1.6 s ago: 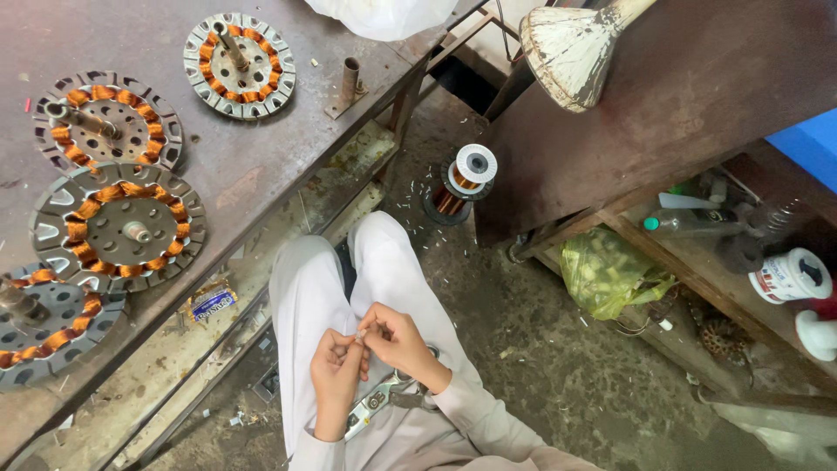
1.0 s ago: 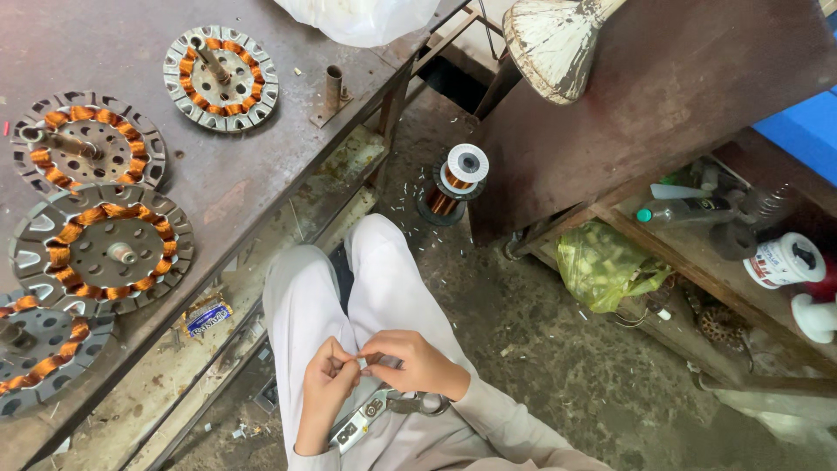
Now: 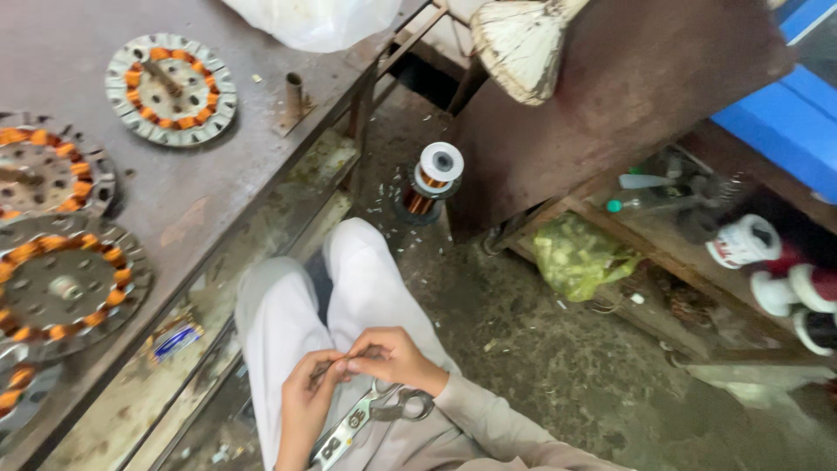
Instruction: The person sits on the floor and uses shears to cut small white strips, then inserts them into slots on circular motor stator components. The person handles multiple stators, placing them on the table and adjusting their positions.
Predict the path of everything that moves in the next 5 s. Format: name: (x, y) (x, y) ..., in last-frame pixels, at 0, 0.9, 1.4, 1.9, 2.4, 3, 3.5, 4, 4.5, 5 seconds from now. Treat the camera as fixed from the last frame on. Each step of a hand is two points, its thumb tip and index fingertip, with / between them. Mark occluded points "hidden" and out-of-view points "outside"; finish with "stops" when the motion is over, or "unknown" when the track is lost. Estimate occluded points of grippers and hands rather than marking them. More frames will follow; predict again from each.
large olive-grey stator with copper coils: (55, 285) (55, 285) (53, 300) (56, 293) (35, 330) (36, 327) (50, 302) (34, 307) stops
small white insulation strip: (345, 361) (99, 237) (28, 230) (10, 237) hidden hidden hidden hidden hidden hidden
left hand: (338, 372)/(338, 363) outside outside outside outside outside outside outside stops
right hand: (347, 370)/(346, 364) (108, 242)/(115, 233) (31, 227)/(55, 224) (11, 217)/(30, 214) outside outside (10, 244)/outside (14, 245)/outside (5, 254)/outside outside

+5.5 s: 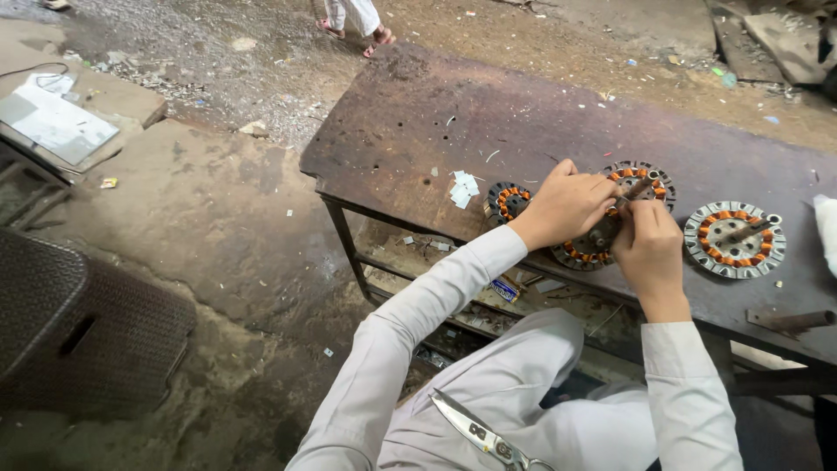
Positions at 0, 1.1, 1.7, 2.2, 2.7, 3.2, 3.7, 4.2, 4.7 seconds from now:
large metal shears: (501, 449) (501, 449) (501, 449) (501, 449) (497, 461) (493, 411) (437, 289) (434, 293) (428, 304)
left hand: (611, 203)/(611, 193) (622, 206)/(624, 196) (623, 206)/(622, 193) (625, 211)/(618, 202) (612, 230)/(619, 198) (461, 192)/(455, 181) (456, 198)/(456, 185) (443, 184)/(434, 184) (428, 183)/(420, 161)
right hand: (625, 211)/(628, 209) (631, 215)/(625, 203) (630, 208)/(623, 204) (633, 287)/(653, 270) outside (499, 459)/(531, 457) (422, 324)/(438, 335) (426, 327)/(432, 335) (416, 335)/(414, 329)

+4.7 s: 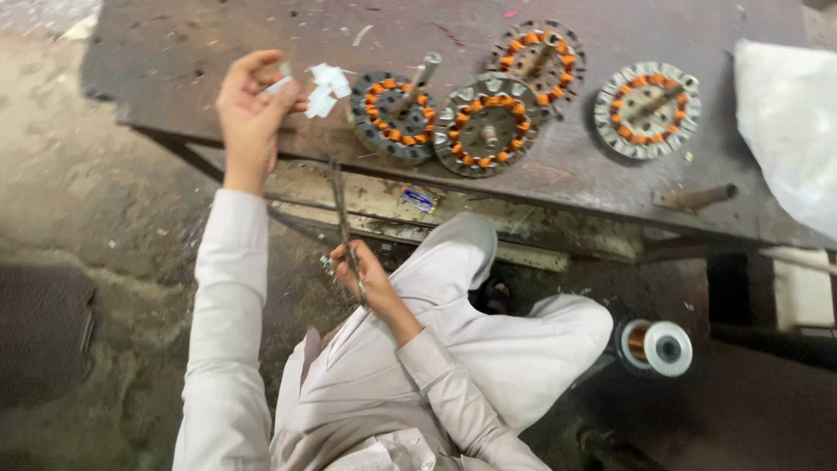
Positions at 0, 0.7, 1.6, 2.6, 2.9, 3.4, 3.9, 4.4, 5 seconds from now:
large metal shears: (344, 229) (359, 233) (361, 234) (372, 226) (366, 228) (357, 232) (334, 256) stops
small white insulation strip: (279, 86) (334, 187) (344, 198) (327, 198) (316, 198) (311, 198) (290, 189) (302, 193) (292, 200)
left hand: (294, 86)/(277, 54) (341, 195)/(339, 180) (345, 200)/(340, 187) (335, 203)/(325, 188) (321, 202)/(314, 191) (317, 199)/(310, 190) (294, 196)/(291, 182) (302, 201)/(293, 181) (292, 205)/(282, 187)
right hand: (336, 266)/(336, 258) (341, 262)/(349, 250) (339, 264)/(365, 264) (352, 257)/(372, 262) (347, 260)/(368, 265) (342, 264)/(363, 267) (326, 297)/(336, 290) (324, 307)/(342, 295) (333, 300)/(353, 299)

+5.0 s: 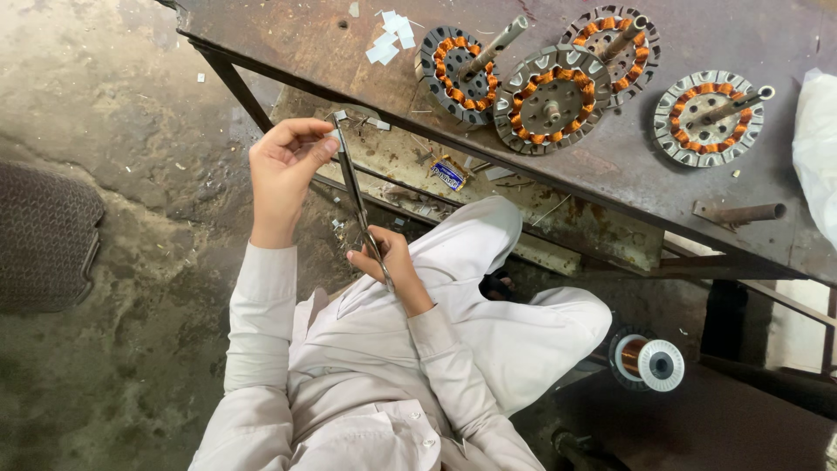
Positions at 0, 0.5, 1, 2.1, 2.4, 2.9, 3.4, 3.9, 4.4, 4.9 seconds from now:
large metal shears: (360, 209) (367, 204) (359, 204) (357, 219) (362, 219) (374, 215) (420, 313) (436, 344) stops
small white insulation strip: (333, 139) (343, 147) (328, 129) (336, 138) (352, 158) (366, 163) (341, 161) (499, 276) (488, 278) (488, 275)
left hand: (333, 143)/(326, 123) (345, 147)/(338, 130) (339, 137)/(327, 126) (334, 143)/(330, 121) (352, 160)/(345, 142) (365, 167)/(363, 151) (338, 156)/(331, 144) (487, 283)/(490, 274) (482, 277)/(486, 270) (485, 270)/(488, 265)
right hand: (346, 253)/(366, 256) (352, 237)/(365, 244) (346, 239)/(361, 247) (343, 259)/(351, 255) (346, 255)/(354, 249) (359, 246)/(366, 251) (428, 347)/(461, 337) (501, 283)/(505, 273) (487, 290)/(486, 283) (486, 284)/(490, 278)

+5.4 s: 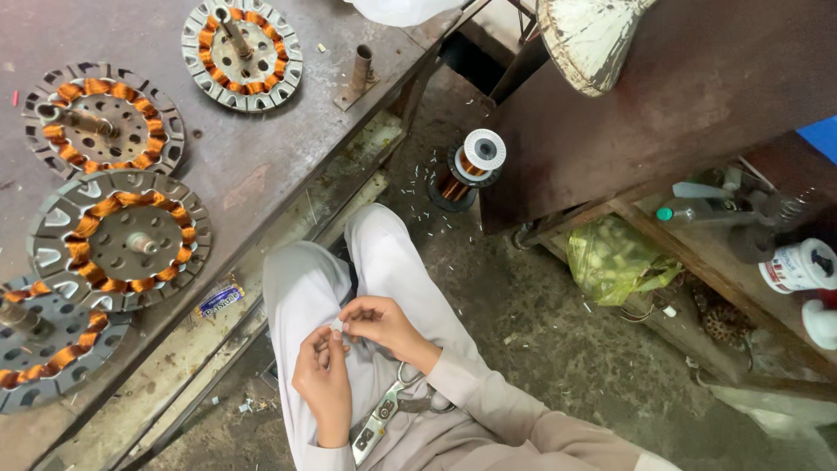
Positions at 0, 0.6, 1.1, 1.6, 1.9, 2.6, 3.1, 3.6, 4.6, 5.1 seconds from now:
large olive-grey stator with copper coils: (122, 241) (122, 241) (122, 241) (122, 241) (122, 241) (190, 243) (201, 257) (207, 255) stops
small white insulation strip: (336, 328) (337, 336) (337, 347) (293, 341) (209, 204) (209, 233) (219, 241) (221, 242) (225, 243) (222, 260)
left hand: (336, 335)/(329, 328) (338, 339)/(335, 342) (334, 353)/(327, 356) (283, 353)/(277, 347) (102, 239)/(61, 215) (203, 252)/(160, 227) (217, 259)/(173, 243) (227, 267)/(187, 244) (212, 277)/(184, 251) (227, 265)/(176, 258)
right hand: (346, 327)/(341, 320) (342, 333)/(339, 332) (342, 359)/(334, 345) (305, 349)/(298, 337) (222, 215)/(218, 199) (225, 242)/(222, 231) (228, 243)/(229, 229) (232, 236)/(237, 223) (230, 246)/(233, 244) (229, 258)/(228, 239)

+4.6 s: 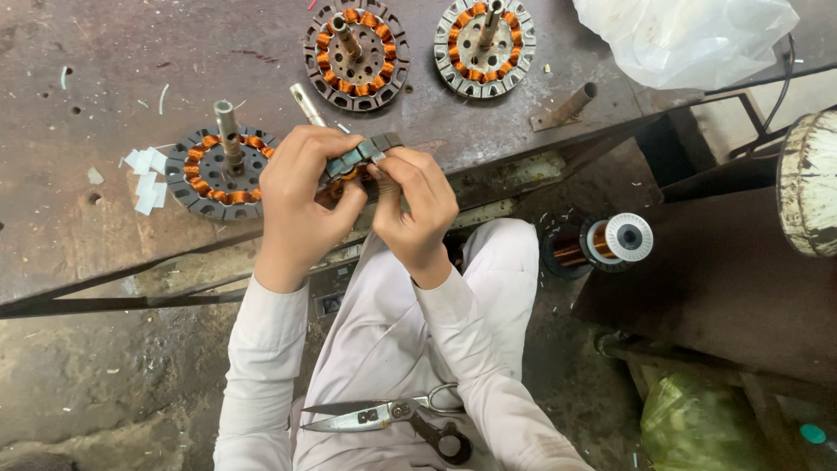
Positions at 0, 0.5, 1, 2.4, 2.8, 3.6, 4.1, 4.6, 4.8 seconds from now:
large olive-grey stator with copper coils: (351, 167) (349, 166) (346, 173) (340, 174) (346, 175) (346, 167) (341, 150) (346, 141) (345, 124)
small white insulation strip: (378, 157) (367, 169) hidden (365, 178) (370, 171) hidden hidden hidden hidden
left hand: (353, 177)/(351, 144) (367, 175)/(341, 147) (362, 192)/(345, 164) (363, 209)/(347, 174) (362, 194)/(352, 164) (363, 174)/(340, 152) (356, 147)/(334, 127) (326, 122)/(312, 111) (306, 107)/(296, 100)
right hand: (378, 163)/(383, 160) (372, 171)/(382, 156) (371, 180)/(378, 154) (372, 187)/(379, 174) (383, 182)/(386, 165) (353, 187)/(369, 145) (380, 143)/(376, 104) (371, 127)/(384, 91) (364, 120)/(382, 68)

